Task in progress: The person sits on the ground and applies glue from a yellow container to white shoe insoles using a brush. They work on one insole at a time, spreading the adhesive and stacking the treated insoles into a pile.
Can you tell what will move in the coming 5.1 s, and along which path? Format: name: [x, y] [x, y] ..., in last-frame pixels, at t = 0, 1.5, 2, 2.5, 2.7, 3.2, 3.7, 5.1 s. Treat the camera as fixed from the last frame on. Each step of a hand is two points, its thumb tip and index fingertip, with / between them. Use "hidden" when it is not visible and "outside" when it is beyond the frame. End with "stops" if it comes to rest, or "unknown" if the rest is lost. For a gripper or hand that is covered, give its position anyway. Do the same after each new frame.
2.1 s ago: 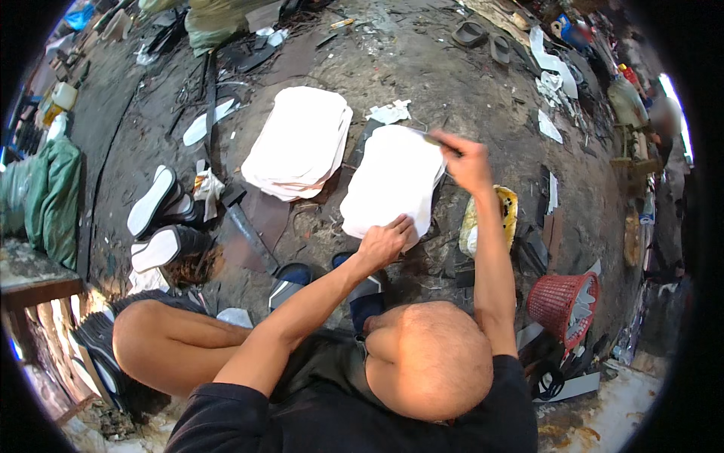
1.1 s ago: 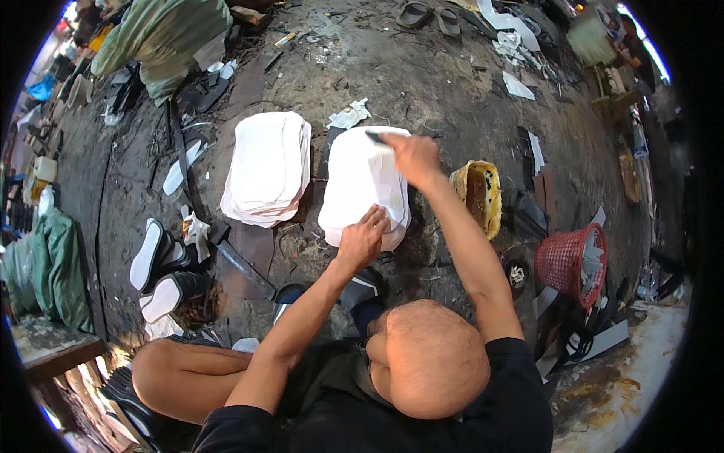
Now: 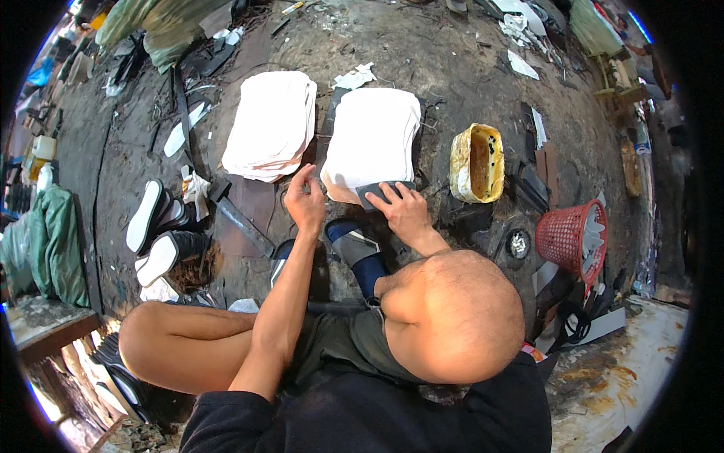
black flat glue scraper: [382, 194] [386, 97] [381, 81] [391, 78] [423, 101] [402, 176] [495, 165] [392, 110]
left hand: [311, 179]/[311, 166] [367, 205]/[370, 183] [340, 194]/[360, 208] [375, 201]/[373, 213] [347, 111]/[320, 110] [347, 146]/[336, 169] [381, 199]/[381, 168] [362, 206]/[370, 187]
right hand: [387, 206]/[370, 194] [399, 108]/[394, 89] [375, 64]/[375, 75] [390, 61]/[386, 71] [434, 89]/[424, 95] [419, 164]/[410, 164] [495, 165]/[506, 154] [388, 121]/[398, 107]

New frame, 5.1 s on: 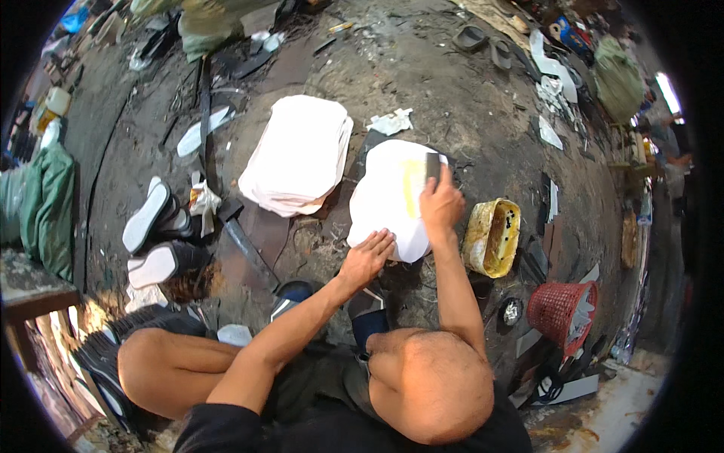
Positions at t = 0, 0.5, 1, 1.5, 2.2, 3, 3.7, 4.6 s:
black flat glue scraper: [432, 170] [400, 190] [365, 212] [411, 186] [445, 222] [394, 230] [427, 255] [424, 163]
white insole sheet: [395, 197] [395, 197] [395, 197] [395, 197] [395, 197] [400, 198] [322, 122] [306, 145]
left hand: [379, 257]/[392, 241] [380, 264]/[392, 247] [398, 276]/[408, 253] [406, 270]/[423, 253] [397, 264]/[415, 248] [367, 197]/[363, 187] [288, 135]/[284, 114] [387, 260]/[401, 240]
right hand: [427, 181]/[439, 167] [355, 241]/[342, 240] [377, 220]/[368, 209] [428, 191]/[416, 181] [454, 227]/[448, 212] [412, 243]/[398, 231] [443, 271]/[436, 252] [424, 169]/[432, 157]

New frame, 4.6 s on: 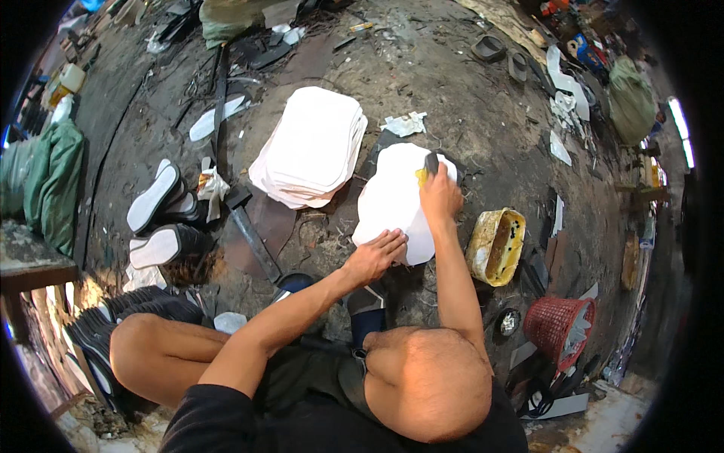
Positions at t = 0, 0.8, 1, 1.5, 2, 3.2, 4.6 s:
black flat glue scraper: [431, 165] [376, 202] [376, 239] [410, 170] [451, 205] [403, 249] [433, 151]
left hand: [389, 259]/[404, 241] [393, 272]/[412, 248] [412, 302]/[428, 286] [407, 261]/[421, 246] [404, 258]/[419, 246] [353, 236]/[350, 222] [391, 257]/[412, 244]
right hand: [431, 172]/[440, 160] [389, 206]/[382, 200] [368, 249]/[354, 237] [427, 176]/[413, 164] [456, 215]/[454, 198] [409, 261]/[394, 245] [444, 165]/[444, 146]

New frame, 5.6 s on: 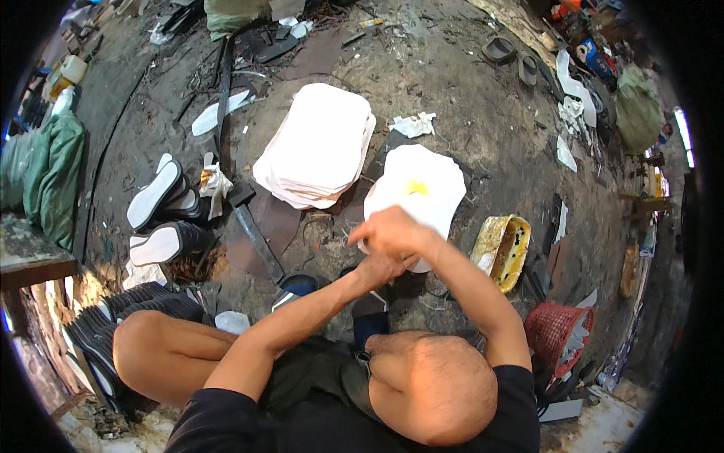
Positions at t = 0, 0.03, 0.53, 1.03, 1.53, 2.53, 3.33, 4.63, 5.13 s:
black flat glue scraper: hidden hidden [383, 221] [482, 167] [420, 167] [448, 161] [424, 255] [363, 80] [474, 157]
white insole sheet: [416, 197] [416, 197] [416, 197] [416, 197] [416, 197] [416, 197] [428, 202] [332, 132] [332, 132]
left hand: [406, 267]/[421, 247] [407, 266]/[421, 244] [413, 278]/[423, 263] [415, 261]/[432, 244] [408, 266]/[426, 249] [409, 250]/[427, 234] [387, 221]/[381, 203] [399, 262]/[416, 242] [403, 255]/[419, 237]
right hand: [379, 217]/[368, 205] [380, 222]/[368, 211] [392, 226]/[383, 216] [483, 181]/[481, 161] [436, 173]/[419, 171] [456, 179]/[443, 166] [414, 274]/[399, 260] [380, 95]/[372, 79] [476, 161]/[484, 150]

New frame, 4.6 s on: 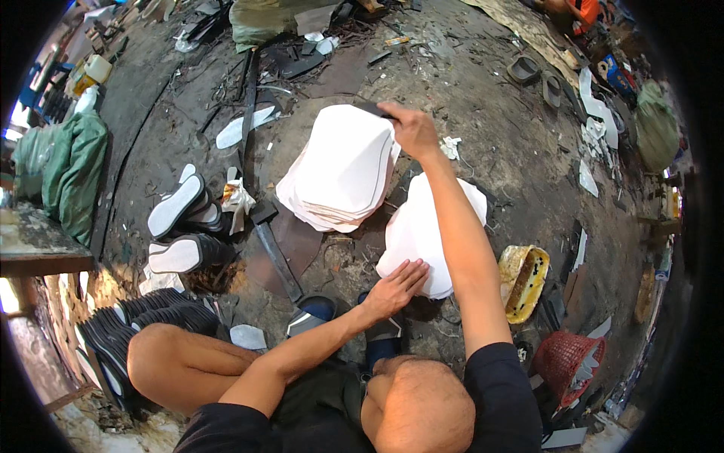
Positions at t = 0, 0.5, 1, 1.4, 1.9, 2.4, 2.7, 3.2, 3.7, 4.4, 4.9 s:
black flat glue scraper: [374, 109] [484, 187] [443, 175] [427, 214] [403, 267] [435, 201] [448, 206] [464, 219] [420, 279] [419, 244] [417, 287]
left hand: [408, 290]/[425, 271] [412, 283]/[428, 266] [407, 288]/[427, 271] [405, 287]/[426, 265] [429, 331]/[441, 315] [421, 291]/[437, 274] [418, 291]/[433, 275] [423, 276]/[439, 260] [376, 258]/[369, 238] [373, 265]/[368, 248] [396, 253]/[383, 245]
right hand: [391, 123]/[383, 107] [486, 192]/[495, 180] [447, 187]/[452, 172] [414, 216]/[401, 207] [396, 277]/[384, 264] [457, 201]/[443, 191] [464, 211]/[451, 203] [470, 230]/[470, 214] [435, 291]/[430, 275] [437, 253]/[426, 241] [421, 302]/[408, 289]

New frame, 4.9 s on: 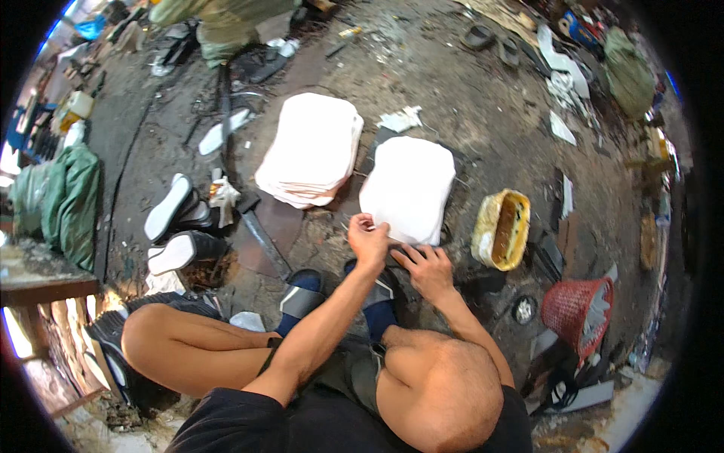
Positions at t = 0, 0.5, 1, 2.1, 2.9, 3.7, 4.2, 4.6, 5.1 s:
black flat glue scraper: [407, 249] [469, 275] [518, 225] [476, 150] hidden [412, 174] [439, 163] [458, 167] [417, 186]
white insole sheet: [407, 189] [313, 134] [320, 143] stops
left hand: [384, 219]/[370, 214] [286, 170]/[271, 172] [395, 222]/[399, 248] [399, 247]/[411, 227] [406, 246]/[415, 219] [423, 253]/[433, 234] [418, 253]/[428, 238] [416, 243]/[429, 228] [388, 217]/[386, 198]
right hand: [414, 264]/[399, 251] [475, 281]/[481, 263] [514, 236]/[525, 226] [487, 146]/[496, 130] [403, 159]/[394, 150] [432, 179]/[415, 168] [457, 166]/[445, 162] [463, 182]/[462, 167] [429, 187]/[415, 180]

